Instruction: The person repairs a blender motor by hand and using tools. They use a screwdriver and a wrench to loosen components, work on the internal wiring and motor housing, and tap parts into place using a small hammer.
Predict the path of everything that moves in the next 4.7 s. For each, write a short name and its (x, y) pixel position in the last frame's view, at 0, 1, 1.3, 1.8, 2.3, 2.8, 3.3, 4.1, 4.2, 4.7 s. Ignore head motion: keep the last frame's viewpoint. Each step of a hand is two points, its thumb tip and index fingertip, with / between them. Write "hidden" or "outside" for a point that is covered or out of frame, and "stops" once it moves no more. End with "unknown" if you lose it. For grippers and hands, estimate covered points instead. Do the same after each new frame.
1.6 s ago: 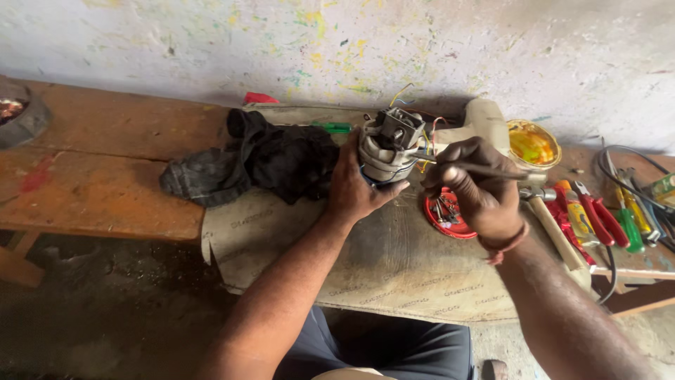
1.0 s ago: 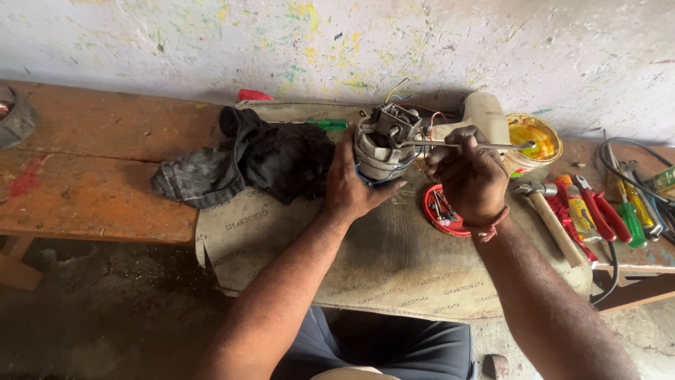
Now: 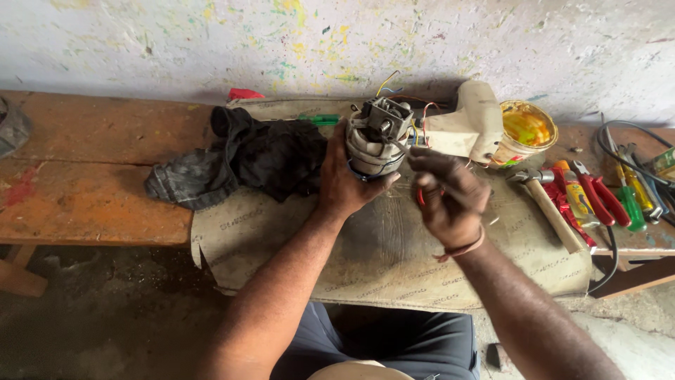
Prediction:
grey metal electric motor: (378, 138) (386, 140) (384, 140) (385, 139) (383, 140) (387, 141) (386, 145) (398, 165) stops
steel ring wrench: (435, 174) (464, 159) (490, 137) (486, 135) (448, 120) (436, 180) (433, 185) (428, 193) (429, 193) (431, 186)
left hand: (395, 177)/(340, 119) (403, 178)/(349, 120) (400, 179)/(347, 121) (401, 178)/(347, 119) (400, 179)/(346, 120) (400, 181)/(349, 119) (395, 184)/(356, 119) (393, 194)/(379, 132) (392, 196)/(378, 132) (395, 196)/(376, 127)
right hand: (421, 171)/(416, 160) (473, 216)/(470, 166) (481, 151)/(492, 135) (444, 140)/(438, 135) (438, 150)/(422, 126) (447, 172)/(434, 152) (424, 185)/(423, 176) (431, 214)/(427, 189) (431, 213)/(425, 187) (435, 209)/(428, 184)

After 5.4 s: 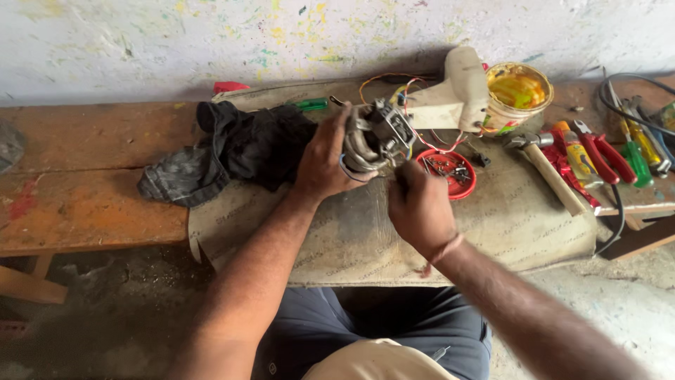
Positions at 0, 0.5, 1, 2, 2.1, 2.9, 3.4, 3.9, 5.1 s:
grey metal electric motor: (374, 137) (372, 133) (375, 134) (377, 139) (379, 142) (379, 141) (379, 137) (399, 159) (397, 162)
steel ring wrench: (399, 174) (418, 181) (404, 155) (387, 212) (408, 191) (410, 158) (390, 194) hidden (454, 159)
left hand: (379, 168)/(347, 104) (376, 164)/(340, 102) (377, 169)/(342, 104) (378, 169)/(349, 105) (379, 168)/(350, 106) (378, 169)/(352, 107) (379, 166)/(351, 107) (378, 186)/(384, 129) (370, 191)/(385, 133)
right hand: (389, 185)/(393, 180) (423, 188)/(420, 182) (410, 158)/(412, 161) (390, 203)/(380, 211) (409, 195)/(402, 201) (412, 159)/(417, 163) (396, 175)/(387, 193) (434, 236)/(428, 202) (423, 135)/(424, 138)

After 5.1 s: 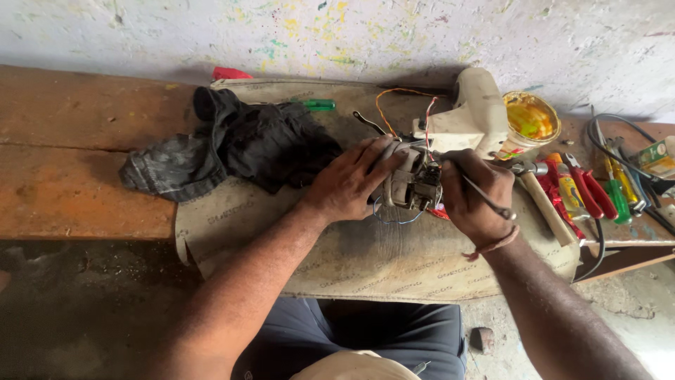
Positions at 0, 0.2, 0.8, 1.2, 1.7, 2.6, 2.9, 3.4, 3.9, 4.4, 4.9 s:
steel ring wrench: (475, 188) (458, 181) (470, 135) (448, 115) (456, 94) (486, 144) (463, 145) (450, 108) (459, 96) (448, 106) (476, 136)
right hand: (447, 159)/(446, 162) (433, 165)/(438, 169) (444, 149)/(441, 157) (430, 144)/(433, 153) (439, 118)/(436, 130) (454, 152)/(452, 159) (436, 153)/(439, 160) (430, 130)/(433, 144) (445, 104)/(443, 125) (433, 113)/(438, 129) (450, 146)/(452, 158)

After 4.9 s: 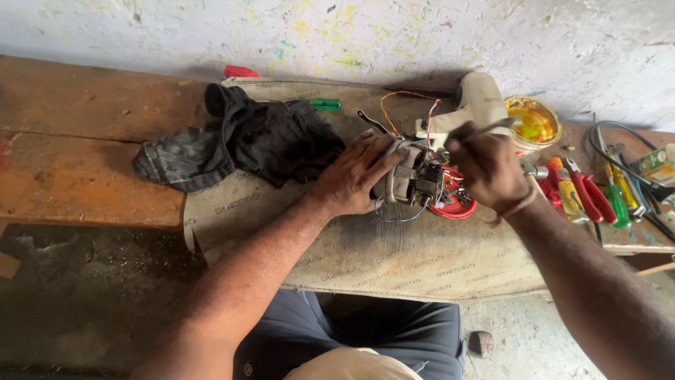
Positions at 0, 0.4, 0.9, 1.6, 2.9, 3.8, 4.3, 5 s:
steel ring wrench: (477, 133) (463, 141) (431, 162) (460, 108) (431, 143) (440, 116) (444, 111) (453, 109)
right hand: (452, 142)/(454, 154) (446, 149)/(450, 157) (429, 163)/(429, 154) (445, 115)/(444, 129) (426, 153)/(437, 157) (433, 140)/(438, 147) (431, 136)/(431, 142) (438, 117)/(445, 122)

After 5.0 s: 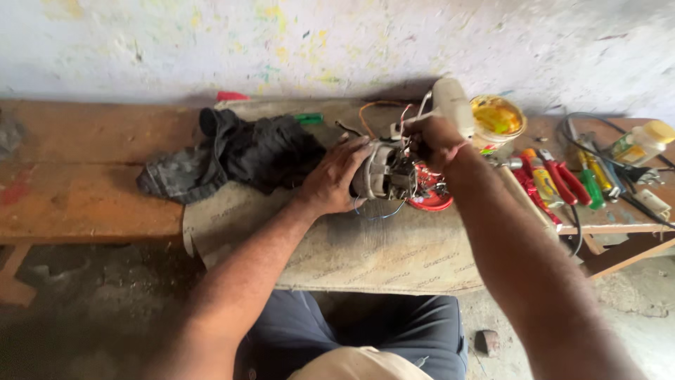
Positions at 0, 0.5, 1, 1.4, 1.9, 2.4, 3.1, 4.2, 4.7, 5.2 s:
grey metal electric motor: (380, 171) (382, 162) (351, 140) (347, 140) (349, 138) (351, 137) (349, 139) (350, 134) (346, 138) (345, 139)
steel ring wrench: (420, 113) (467, 198) (460, 236) (437, 136) (413, 108) (407, 99) (410, 111) (421, 100) (409, 90) (402, 91)
cream plastic appliance housing: (450, 109) (448, 119) (442, 119) (439, 110) (444, 100) (451, 102) (452, 113) (466, 123) (447, 108) (447, 109)
left hand: (365, 197)/(373, 145) (373, 188)/(370, 128) (376, 164)/(334, 128) (372, 161)/(326, 124) (373, 165)/(328, 124) (374, 169)/(322, 121) (373, 169)/(324, 122) (376, 157)/(328, 118) (369, 161)/(326, 124) (370, 164)/(321, 122)
right hand: (408, 121)/(414, 125) (464, 197)/(451, 201) (425, 217)/(423, 202) (423, 138)/(426, 134) (413, 103)/(406, 104) (405, 95)/(395, 99) (406, 108)/(395, 107) (392, 102)/(388, 84) (396, 80)/(385, 87) (398, 77)/(383, 94)

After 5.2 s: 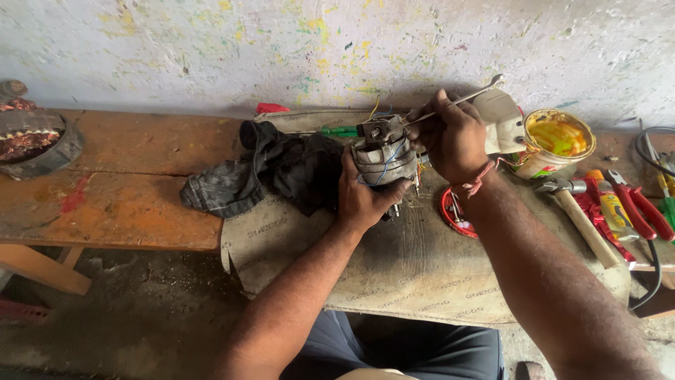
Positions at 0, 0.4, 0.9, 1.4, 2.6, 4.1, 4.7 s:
grey metal electric motor: (383, 156) (378, 159) (377, 164) (381, 167) (377, 169) (383, 155) (378, 172)
steel ring wrench: (447, 107) (431, 112) (430, 97) (411, 108) (409, 112) (315, 159) (408, 103)
cream plastic appliance housing: (498, 122) (490, 124) (493, 123) (486, 123) (491, 134) (496, 140) (496, 142)
left hand: (408, 183)/(358, 139) (386, 183)/(354, 138) (340, 142)/(349, 130) (362, 138)/(365, 133) (358, 141)/(365, 131) (342, 149)/(347, 149) (339, 138)/(356, 132)
right hand: (443, 92)/(426, 109) (430, 96)/(420, 110) (437, 76)/(417, 95) (416, 87)/(402, 108) (390, 107)/(390, 118) (334, 156)/(337, 140) (383, 104)/(380, 113)

